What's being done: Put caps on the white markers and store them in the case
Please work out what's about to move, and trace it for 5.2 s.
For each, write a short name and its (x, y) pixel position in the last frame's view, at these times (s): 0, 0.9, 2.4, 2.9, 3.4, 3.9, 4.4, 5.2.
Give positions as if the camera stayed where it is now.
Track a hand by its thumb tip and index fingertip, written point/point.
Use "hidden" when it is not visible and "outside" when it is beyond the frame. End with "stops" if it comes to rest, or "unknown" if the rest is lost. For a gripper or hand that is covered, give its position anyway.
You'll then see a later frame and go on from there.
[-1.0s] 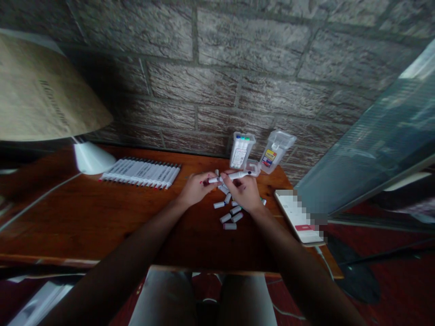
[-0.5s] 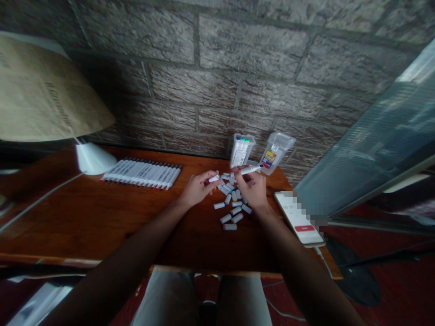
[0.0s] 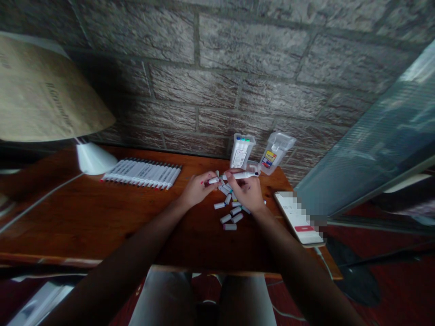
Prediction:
white marker: (243, 175) (250, 171) (250, 169) (229, 181) (226, 186) stops
right hand: (228, 175)/(225, 177) (234, 171)/(232, 175) (242, 165)/(241, 176) (220, 193)/(228, 201) (219, 193)/(225, 202) (214, 196)/(217, 200) (216, 194)/(224, 201) (216, 194)/(224, 202)

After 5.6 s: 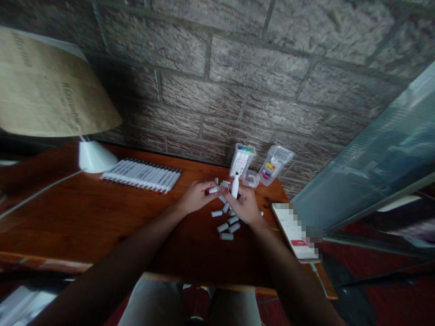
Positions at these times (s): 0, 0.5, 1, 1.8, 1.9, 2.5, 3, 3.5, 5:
white marker: (235, 187) (248, 181) (256, 182) (253, 184) (254, 183) (252, 184) (252, 183) (252, 184) (257, 181)
white marker cap: (213, 190) (215, 196) (218, 198) (223, 200) (223, 200) (223, 200) hidden hidden hidden
left hand: (220, 193)/(220, 194) (221, 199)/(222, 195) (220, 204)/(223, 197) (221, 201)/(221, 197) stops
right hand: (222, 192)/(228, 202) (234, 179)/(237, 192) (247, 173)/(244, 183) (244, 174)/(240, 183) (243, 174)/(240, 183) (241, 175)/(238, 185) (240, 175)/(237, 185) (241, 176)/(237, 185) (248, 171)/(241, 179)

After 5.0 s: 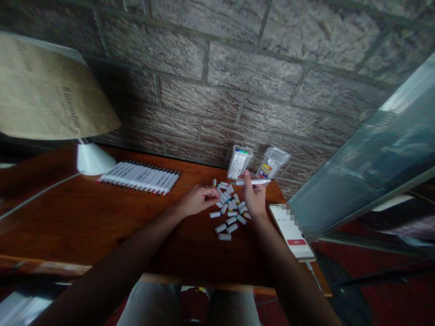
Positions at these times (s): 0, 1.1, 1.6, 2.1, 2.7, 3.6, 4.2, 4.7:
white marker: (254, 182) (265, 202) (262, 220) (258, 223) (260, 227) (237, 187) (248, 176) (248, 178)
white marker cap with purple end: hidden hidden hidden (241, 221) (242, 222) (219, 185) (215, 186) (215, 191)
left hand: (219, 201)/(219, 202) (217, 199)/(218, 200) (217, 198)/(218, 199) (218, 198)/(218, 200) (219, 199)/(220, 199) (221, 190)/(218, 189) (219, 192)/(216, 186) (221, 196)/(218, 192)
right hand: (245, 173)/(239, 180) (247, 201)/(246, 209) (248, 223)/(252, 211) (242, 226)/(247, 213) (243, 225)/(249, 215) (220, 193)/(223, 182) (238, 177)/(236, 189) (238, 177)/(236, 189)

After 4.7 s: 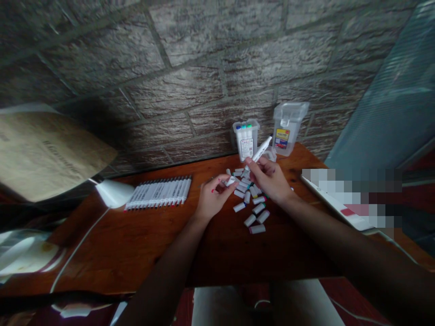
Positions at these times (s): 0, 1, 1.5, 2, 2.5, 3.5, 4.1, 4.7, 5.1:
white marker: (260, 152) (261, 152) (259, 164) (263, 158) (257, 161) (265, 159) (263, 156) (295, 136) (269, 153)
right hand: (247, 157)/(251, 170) (243, 162)/(248, 172) (245, 164)/(242, 160) (244, 164)/(242, 165) (239, 168)/(240, 170) (249, 158)/(247, 158) (245, 163)/(248, 175) (279, 131)/(273, 149) (253, 151)/(259, 161)

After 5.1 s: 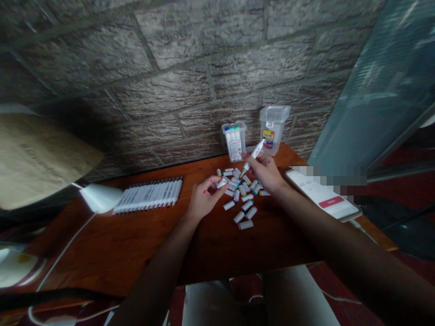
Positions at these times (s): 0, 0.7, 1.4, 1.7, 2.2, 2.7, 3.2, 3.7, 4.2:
white marker: (254, 155) (244, 165) (243, 170) (240, 164) (237, 172) (237, 168) (235, 168) (245, 154) (230, 160)
white marker cap with purple end: (222, 183) (222, 184) (221, 183) (220, 178) (222, 183) (224, 182) (224, 182) (235, 175) hidden
right hand: (240, 153)/(246, 163) (227, 172)/(228, 175) (224, 178)/(226, 176) (226, 171)/(230, 175) (224, 186)/(223, 183) (223, 185)/(224, 184) (223, 183)/(228, 185) (231, 172)/(234, 175) (233, 168)/(232, 170)

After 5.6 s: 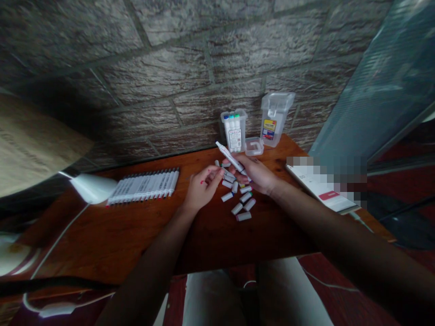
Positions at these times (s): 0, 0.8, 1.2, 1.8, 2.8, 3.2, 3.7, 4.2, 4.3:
white marker: (230, 158) (235, 156) (236, 152) (233, 156) (242, 155) (220, 165) (217, 169) (208, 167) (207, 167)
white marker cap with purple end: (245, 175) hidden hidden hidden hidden (237, 180) (236, 184) (212, 185) (205, 187)
left hand: (223, 173)/(223, 173) (223, 172)/(223, 174) (224, 173)/(223, 174) (224, 174)/(224, 174) (223, 172)/(223, 174) (223, 172)/(223, 178) (217, 165)/(218, 177) (206, 156)/(214, 168) (207, 157)/(214, 168)
right hand: (229, 152)/(225, 163) (232, 145)/(230, 163) (237, 142)/(230, 160) (231, 147)/(234, 167) (237, 141)/(235, 161) (221, 168)/(219, 167) (219, 172)/(213, 167) (252, 167)/(253, 167) (260, 175)/(258, 170)

